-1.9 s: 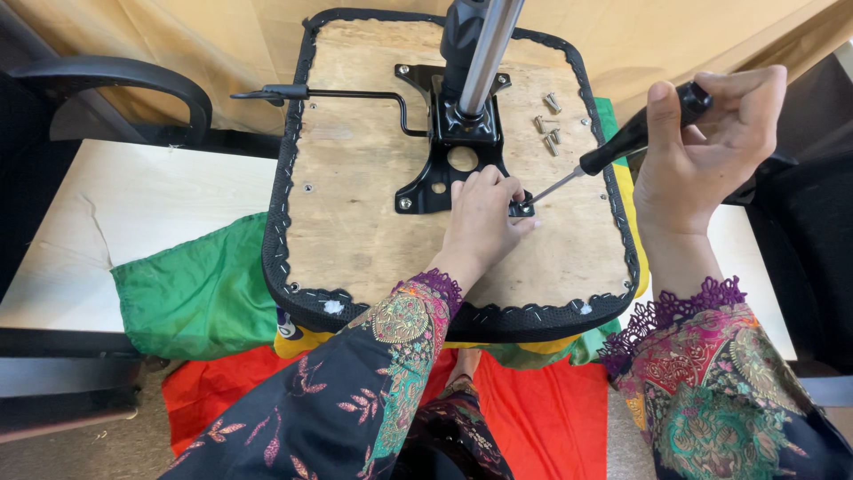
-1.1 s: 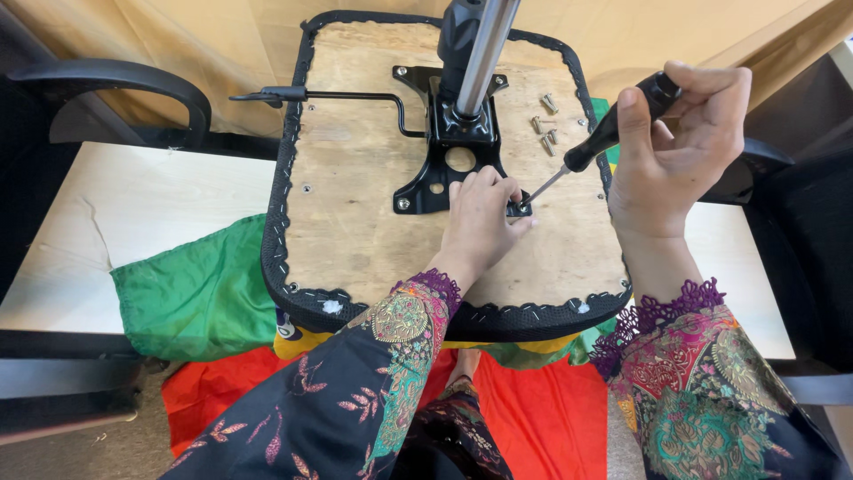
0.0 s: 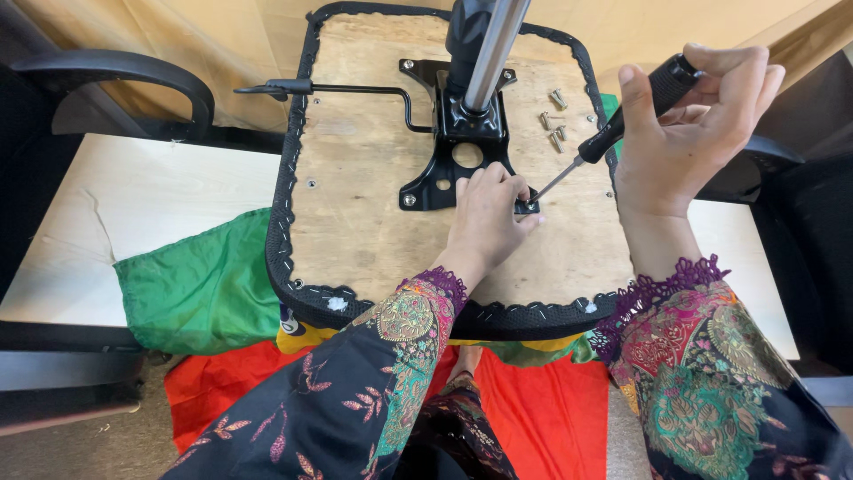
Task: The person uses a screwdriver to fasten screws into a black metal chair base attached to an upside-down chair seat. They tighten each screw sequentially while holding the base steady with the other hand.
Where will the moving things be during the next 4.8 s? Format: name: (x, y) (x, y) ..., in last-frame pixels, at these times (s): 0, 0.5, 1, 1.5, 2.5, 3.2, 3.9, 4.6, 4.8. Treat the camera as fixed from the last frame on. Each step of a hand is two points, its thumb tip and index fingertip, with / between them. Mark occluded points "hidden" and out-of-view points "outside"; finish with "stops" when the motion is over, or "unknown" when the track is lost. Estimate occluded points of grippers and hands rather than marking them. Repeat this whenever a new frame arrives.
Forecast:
black-handled screwdriver: (614, 129) (623, 135) (627, 134) (622, 138) (622, 136) (628, 145) (616, 136) (621, 140) (624, 145)
right hand: (624, 67)/(689, 60) (655, 86)/(707, 71) (675, 102)/(708, 66) (638, 85)/(696, 83) (648, 82)/(698, 81) (669, 83)/(711, 95) (616, 108)/(694, 72) (664, 85)/(704, 87) (659, 84)/(707, 92)

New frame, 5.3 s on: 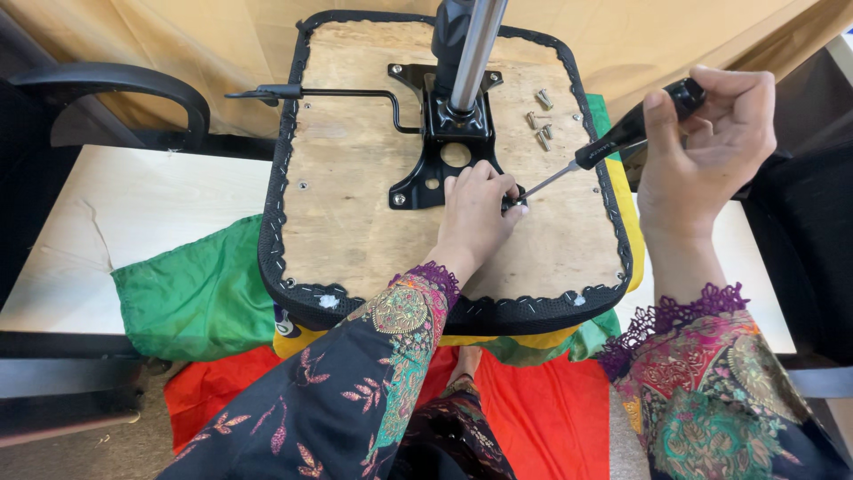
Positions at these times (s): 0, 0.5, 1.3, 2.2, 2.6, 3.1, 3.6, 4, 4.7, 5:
black-handled screwdriver: (613, 141) (608, 130) (602, 131) (609, 141) (607, 132) (603, 132) (609, 141) (599, 130) (602, 130) (606, 130)
right hand: (653, 88)/(693, 85) (648, 94)/(678, 73) (637, 70)/(672, 68) (621, 79)/(693, 86) (649, 88)/(687, 75) (632, 87)/(676, 67) (614, 112)/(688, 94) (612, 118)/(677, 68) (614, 106)/(678, 76) (622, 103)/(687, 77)

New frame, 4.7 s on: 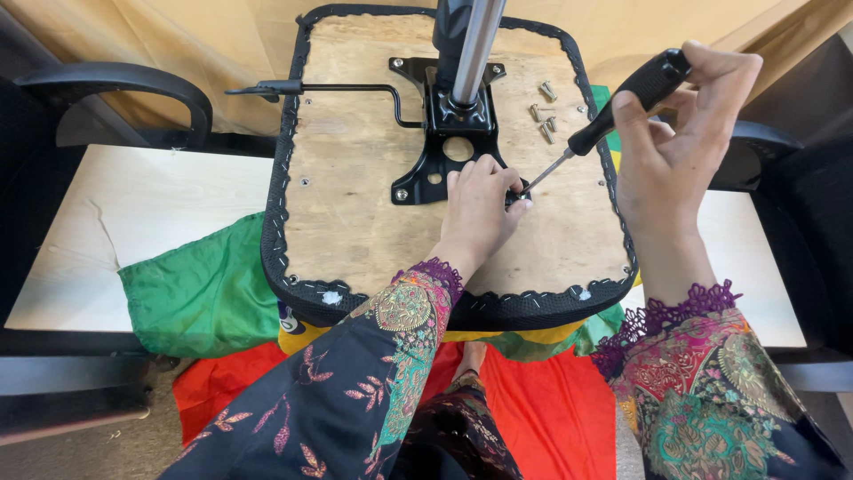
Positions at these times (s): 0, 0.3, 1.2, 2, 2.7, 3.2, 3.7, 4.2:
right hand: (619, 99)/(684, 67) (627, 96)/(694, 68) (612, 92)/(675, 48) (639, 67)/(671, 52) (630, 68)/(675, 49) (639, 85)/(674, 50) (627, 79)/(661, 49) (613, 68)/(669, 60)

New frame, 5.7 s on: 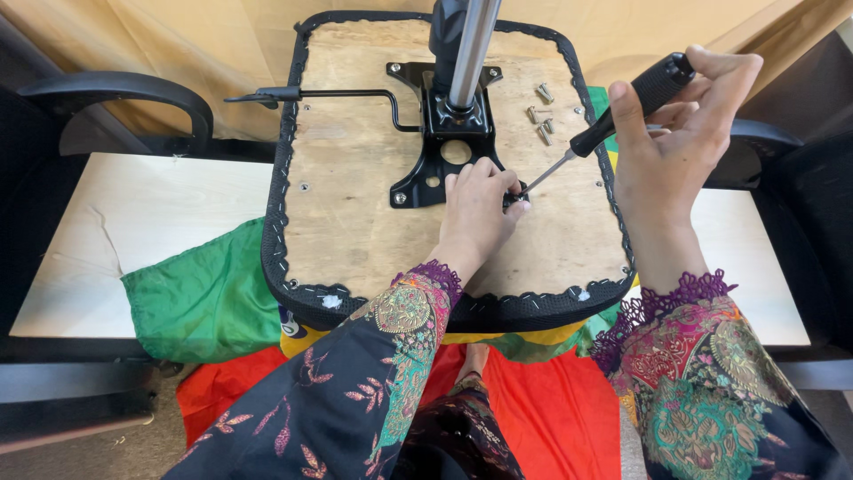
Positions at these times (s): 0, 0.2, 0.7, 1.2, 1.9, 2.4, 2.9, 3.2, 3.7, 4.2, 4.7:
black-handled screwdriver: (606, 127) (618, 133) (670, 123) (574, 164) (528, 174) (528, 185) (528, 185) (528, 185) (528, 185) (544, 204) (591, 157)
thin silver screw: (542, 136) (542, 136) (542, 136) (542, 136) (542, 136) (542, 136) (555, 139) (562, 141) (580, 153) (583, 157) (575, 165)
left hand: (525, 208)/(516, 195) (524, 208)/(515, 199) (522, 208)/(514, 199) (522, 205)/(513, 192) (519, 206)/(514, 192) (519, 210)/(511, 186) (518, 211)/(508, 188) (519, 198)/(510, 184) (568, 159)/(558, 157) (580, 159)/(568, 158) (568, 165)/(562, 156)
right hand: (625, 91)/(687, 72) (646, 107)/(701, 86) (728, 100)/(789, 81) (582, 177)/(623, 180) (535, 207)/(552, 191) (544, 149)/(547, 129) (531, 153)/(533, 142) (557, 154)/(563, 140) (561, 167)/(575, 155) (539, 215)/(561, 204) (622, 162)/(629, 167)

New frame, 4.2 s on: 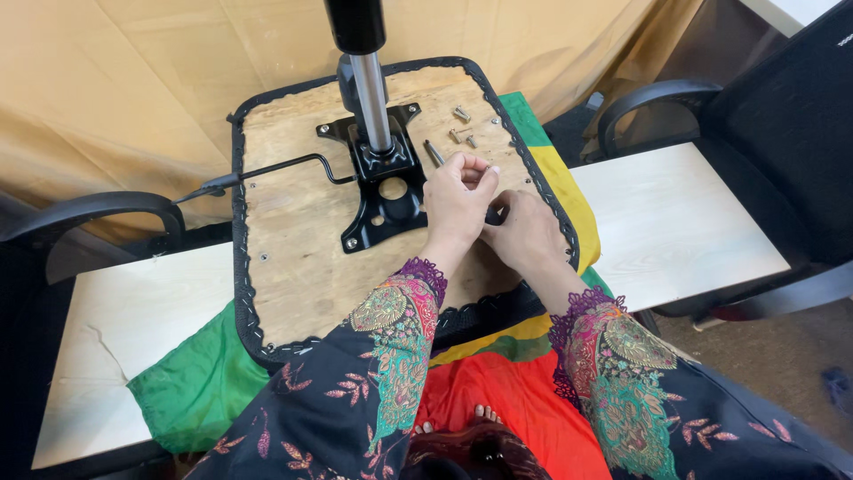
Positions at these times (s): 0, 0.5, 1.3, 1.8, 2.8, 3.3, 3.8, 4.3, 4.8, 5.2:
black-handled screwdriver: (490, 213) (515, 162) (567, 126) (566, 124) (545, 127) (530, 119) (508, 104) (502, 106) (512, 103) (527, 103)
thin silver screw: (477, 173) (476, 180) (483, 177) (493, 183) (489, 187) (502, 189) stops
left hand: (494, 169)/(486, 171) (489, 176)/(482, 169) (479, 183)/(476, 175) (490, 191)/(489, 182) (488, 195)/(485, 187) (495, 194)/(490, 189) stops
right hand: (477, 228)/(499, 212) (531, 164)/(542, 165) (587, 99)/(604, 103) (584, 94)/(603, 96) (551, 103)/(575, 81) (528, 107)/(565, 28) (505, 104)/(522, 16) (491, 105)/(507, 23) (508, 99)/(534, 15) (532, 90)/(561, 13)

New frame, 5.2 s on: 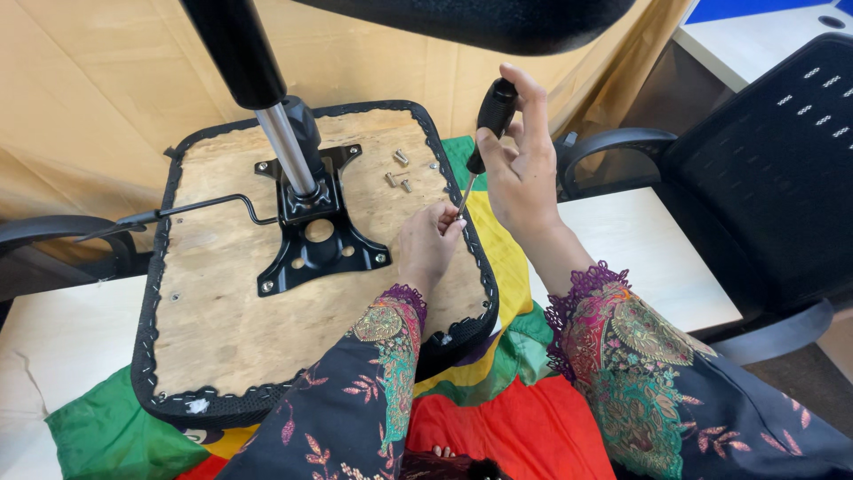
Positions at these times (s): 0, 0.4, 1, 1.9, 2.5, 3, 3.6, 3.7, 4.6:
black-handled screwdriver: (484, 144) (480, 147) (480, 153) (461, 145) (457, 148) (456, 146) (459, 148) (456, 149) (475, 152)
right hand: (483, 135)/(504, 70) (468, 137)/(496, 81) (463, 138)/(498, 89) (453, 150)/(463, 82) (454, 130)/(456, 81) (460, 120)/(458, 87) (459, 121)/(465, 92) (451, 121)/(457, 89) (469, 115)/(491, 87)

